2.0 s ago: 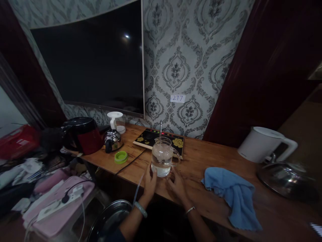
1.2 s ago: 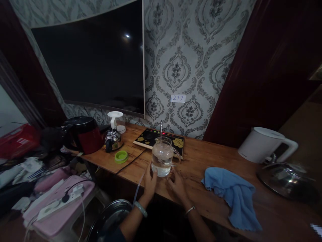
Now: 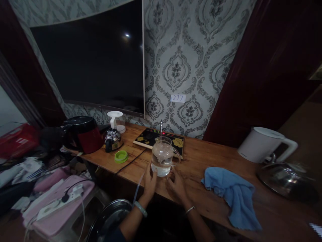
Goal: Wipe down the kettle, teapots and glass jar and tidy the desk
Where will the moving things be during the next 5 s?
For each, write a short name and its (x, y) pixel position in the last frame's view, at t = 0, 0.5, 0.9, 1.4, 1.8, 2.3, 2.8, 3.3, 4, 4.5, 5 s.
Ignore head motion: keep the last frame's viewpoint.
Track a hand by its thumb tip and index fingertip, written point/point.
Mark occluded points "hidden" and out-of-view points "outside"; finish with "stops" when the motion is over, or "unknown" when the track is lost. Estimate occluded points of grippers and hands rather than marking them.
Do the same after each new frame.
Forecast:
left hand: (155, 168)/(152, 161) (155, 169)/(152, 161) (155, 168)/(152, 161) (155, 169)/(152, 161) (155, 169)/(152, 161) (155, 169)/(153, 161) (155, 169)/(153, 162) (145, 158)/(145, 154) unknown
right hand: (168, 177)/(168, 166) (168, 177)/(168, 166) (168, 178)/(169, 166) (168, 178)/(169, 166) (168, 178)/(169, 166) (168, 177)/(169, 167) (168, 178)/(169, 167) (169, 179)/(168, 168) (168, 182)/(170, 175) (169, 182)/(170, 175) (169, 182)/(169, 171)

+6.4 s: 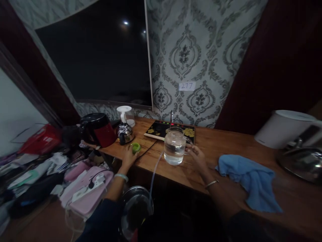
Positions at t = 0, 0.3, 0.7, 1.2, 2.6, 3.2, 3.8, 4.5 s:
clear glass jar with handle: (175, 147) (175, 146) (175, 146) (177, 147) (186, 154) (186, 154) (185, 152) (185, 152)
blue cloth: (248, 176) (248, 176) (248, 176) (248, 176) (248, 176) (248, 176) (242, 172) (225, 158)
left hand: (137, 152)/(135, 145) (137, 151)/(135, 145) (138, 151)/(136, 147) (138, 151)/(136, 146) (183, 154)/(179, 139) (189, 154)/(177, 139) (183, 161)/(175, 148) (183, 162)/(175, 150)
right hand: (187, 148)/(187, 148) (187, 145)/(187, 151) (188, 144)/(189, 151) (189, 146)/(190, 152) (202, 159)/(202, 153) (201, 151)/(198, 145) (230, 164)/(238, 155) (230, 157)/(229, 148)

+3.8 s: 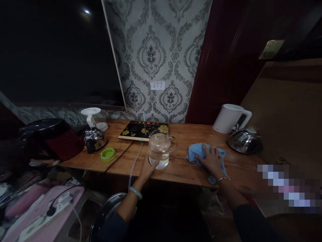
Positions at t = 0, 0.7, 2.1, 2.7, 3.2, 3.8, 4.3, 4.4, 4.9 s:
blue cloth: (206, 158) (193, 149) (151, 180) (149, 144) (150, 149) (142, 155) (147, 134) (146, 131) (152, 133)
left hand: (158, 159)/(151, 148) (158, 161)/(151, 149) (144, 180)/(139, 164) (153, 145)/(144, 137) (155, 153)/(147, 145) (143, 148)/(143, 145) (147, 132)/(148, 131) (148, 131)/(147, 129) (155, 131)/(155, 128)
right hand: (197, 154)/(202, 145) (194, 148)/(193, 140) (152, 176)/(146, 163) (172, 136)/(169, 133) (171, 138)/(169, 140) stops

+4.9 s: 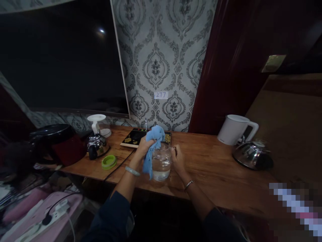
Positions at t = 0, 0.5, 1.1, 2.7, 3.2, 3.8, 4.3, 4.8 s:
clear glass jar with handle: (162, 163) (161, 162) (163, 150) (160, 160) (161, 161) (162, 161) (163, 162) (160, 156)
blue cloth: (153, 144) (146, 159) (161, 179) (169, 150) (156, 161) (173, 155) (179, 174) (170, 188)
left hand: (157, 141)/(156, 138) (146, 153)/(146, 151) (166, 175)/(164, 170) (154, 145)/(155, 140) unknown
right hand: (172, 148)/(171, 151) (171, 148)/(171, 152) (180, 163)/(181, 149) (169, 147)/(167, 141) (162, 169)/(156, 157) (174, 153)/(176, 145) (177, 171)/(177, 166) (164, 189)/(167, 173)

